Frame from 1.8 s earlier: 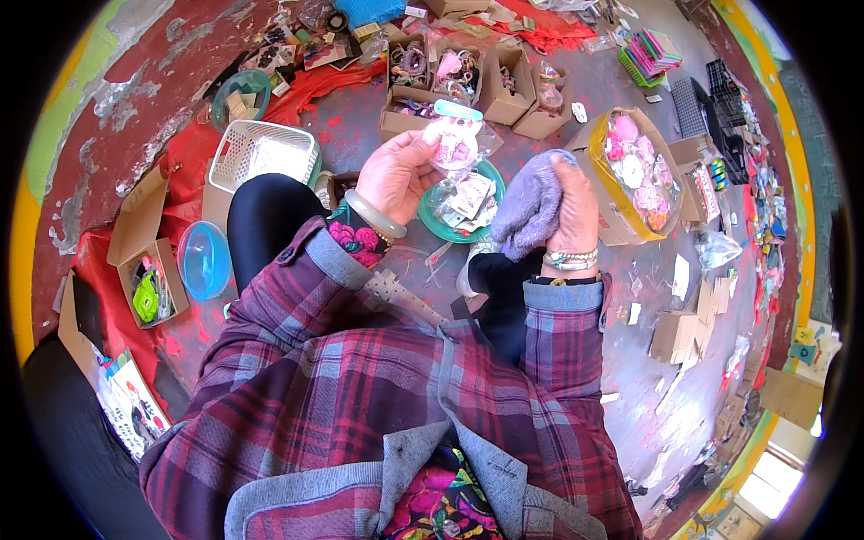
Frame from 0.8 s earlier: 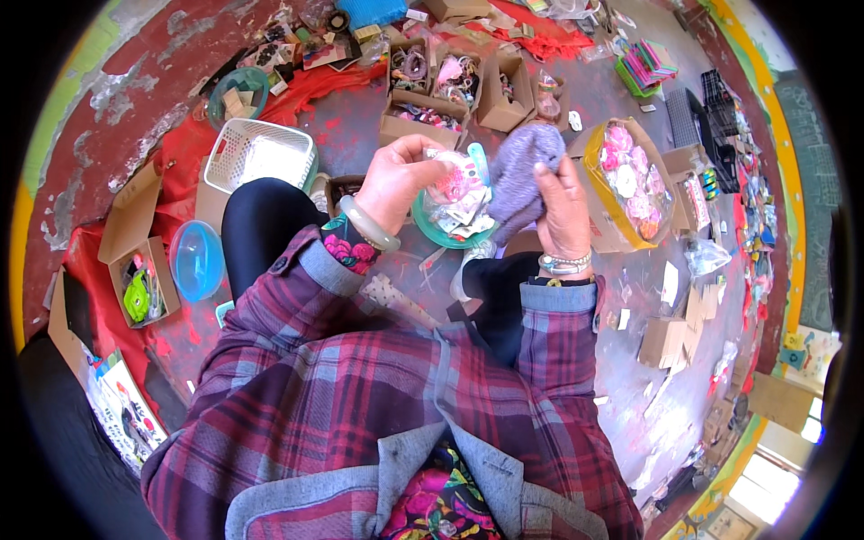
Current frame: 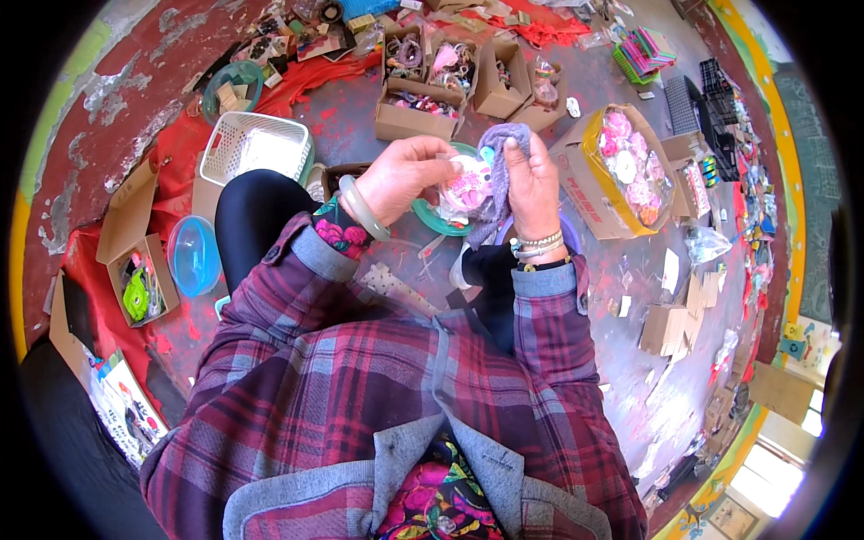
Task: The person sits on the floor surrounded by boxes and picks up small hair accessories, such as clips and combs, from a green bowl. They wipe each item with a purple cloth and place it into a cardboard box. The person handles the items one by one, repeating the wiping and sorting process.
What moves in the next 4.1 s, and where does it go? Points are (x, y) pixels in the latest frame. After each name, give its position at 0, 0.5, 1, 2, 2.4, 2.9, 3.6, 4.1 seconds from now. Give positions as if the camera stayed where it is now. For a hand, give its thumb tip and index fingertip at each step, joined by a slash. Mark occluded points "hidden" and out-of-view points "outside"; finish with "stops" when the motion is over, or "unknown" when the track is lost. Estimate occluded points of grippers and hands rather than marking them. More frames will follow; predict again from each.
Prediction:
purple cloth: (497, 173) (518, 163) (479, 157) (469, 169) (466, 171) (477, 170) (554, 170) (598, 187)
pink hair accessory packet with blue top: (466, 182) (434, 121) (422, 122) (382, 184) (386, 188) (394, 185) (389, 187) (386, 189)
left hand: (456, 161)/(459, 162) (420, 129)/(427, 119) (404, 128)/(415, 118) (376, 200)/(366, 197) (376, 189)/(366, 186) (388, 196)/(384, 189) (393, 191)/(389, 188) (448, 195)/(441, 194)
right hand: (513, 139)/(505, 132) (552, 137)/(542, 130) (490, 163)/(486, 148) (479, 166)/(479, 157) (476, 167)/(476, 155) (494, 163)/(490, 153) (601, 167)/(592, 147) (644, 194)/(633, 171)

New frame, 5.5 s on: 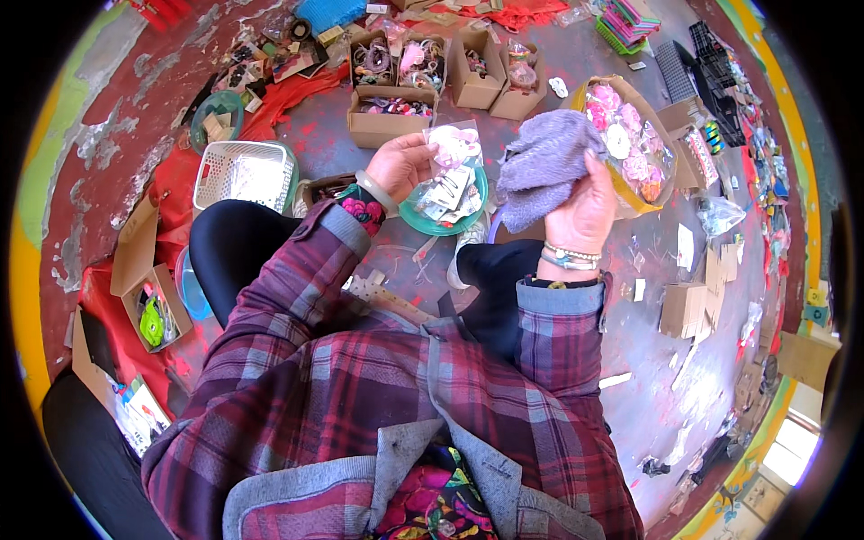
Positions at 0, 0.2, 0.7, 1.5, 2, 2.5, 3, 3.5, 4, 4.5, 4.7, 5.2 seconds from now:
purple cloth: (544, 165) (490, 148) (428, 138) (484, 183) (473, 175) (464, 173) (516, 157) (551, 165) (552, 157) (544, 167) (537, 166) (442, 176)
pink hair accessory packet with white backing: (454, 146) (440, 159) (373, 152) (345, 176) (329, 160) (337, 194) (334, 195) (330, 196) (330, 196) (330, 196) hidden hidden
white card of hair clips: (451, 188) (451, 188) (451, 188) (451, 188) (451, 188) (451, 188) (451, 188) (451, 188) (441, 185) (431, 171) (428, 162) (387, 220)
left hand: (435, 144)/(446, 140) (430, 152)/(443, 144) (391, 150)/(407, 134) (370, 180)/(381, 169) (320, 162)/(321, 160) (329, 193)/(326, 193) (340, 183)/(338, 184) (429, 212)/(429, 212) (429, 198)/(431, 198) (418, 166)/(424, 158) (405, 154)/(418, 142) (366, 201)/(385, 183)
right hand: (591, 156)/(586, 133) (493, 162)/(490, 140) (431, 182)/(420, 151) (497, 153)/(493, 135) (495, 151)/(493, 134) (484, 149)/(484, 135) (554, 143)/(550, 126) (596, 151)/(586, 133) (596, 142)/(583, 126) (586, 149)/(579, 129) (575, 149)/(569, 128) (453, 196)/(437, 175)

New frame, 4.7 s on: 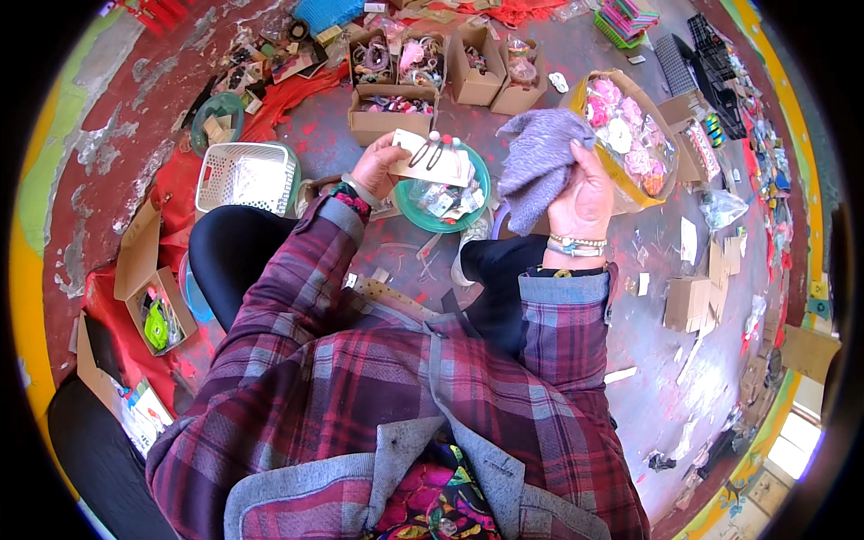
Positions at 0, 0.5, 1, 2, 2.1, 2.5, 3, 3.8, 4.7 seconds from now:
purple cloth: (539, 162) (444, 173) (460, 146) (439, 209) (442, 207) (441, 188) (464, 185) (437, 187) (433, 193)
white card of hair clips: (431, 159) (382, 231) (397, 171) (365, 160) (366, 159) (379, 160) (351, 137) (359, 88) (345, 85)
left hand: (407, 152)/(420, 140) (369, 198)/(388, 181) (402, 169)/(418, 152) (382, 161)/(397, 146) (383, 166)/(395, 151) (390, 177)/(405, 153) (352, 160)/(361, 130) (355, 148)/(367, 126) (347, 142)/(356, 129)
right hand: (577, 144)/(570, 124) (456, 193)/(440, 172) (445, 152)/(454, 137) (431, 157)/(424, 143) (432, 155)/(425, 143) (438, 145)/(436, 144) (475, 138)/(471, 167) (411, 154)/(409, 149) (408, 160)/(405, 152)

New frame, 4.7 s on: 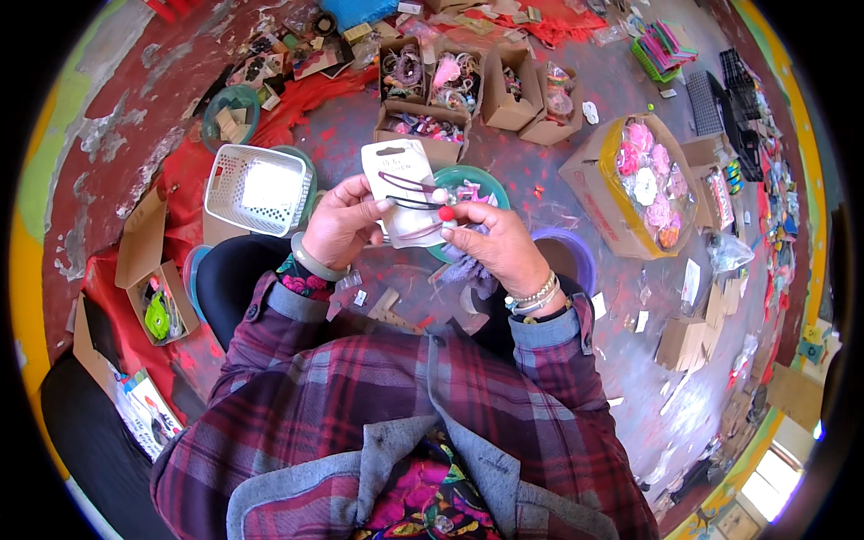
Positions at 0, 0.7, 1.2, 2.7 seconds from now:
purple cloth: (468, 267) (482, 235) hidden hidden
white card of hair clips: (405, 194) (407, 238) (408, 251) (426, 191)
left hand: (382, 199)/(392, 183) (376, 239)/(392, 241) (382, 228)/(391, 201) (411, 232)/(417, 222)
right hand: (447, 232)/(443, 214) (464, 227)/(463, 176) (463, 225)/(457, 193) (435, 231)/(451, 224)

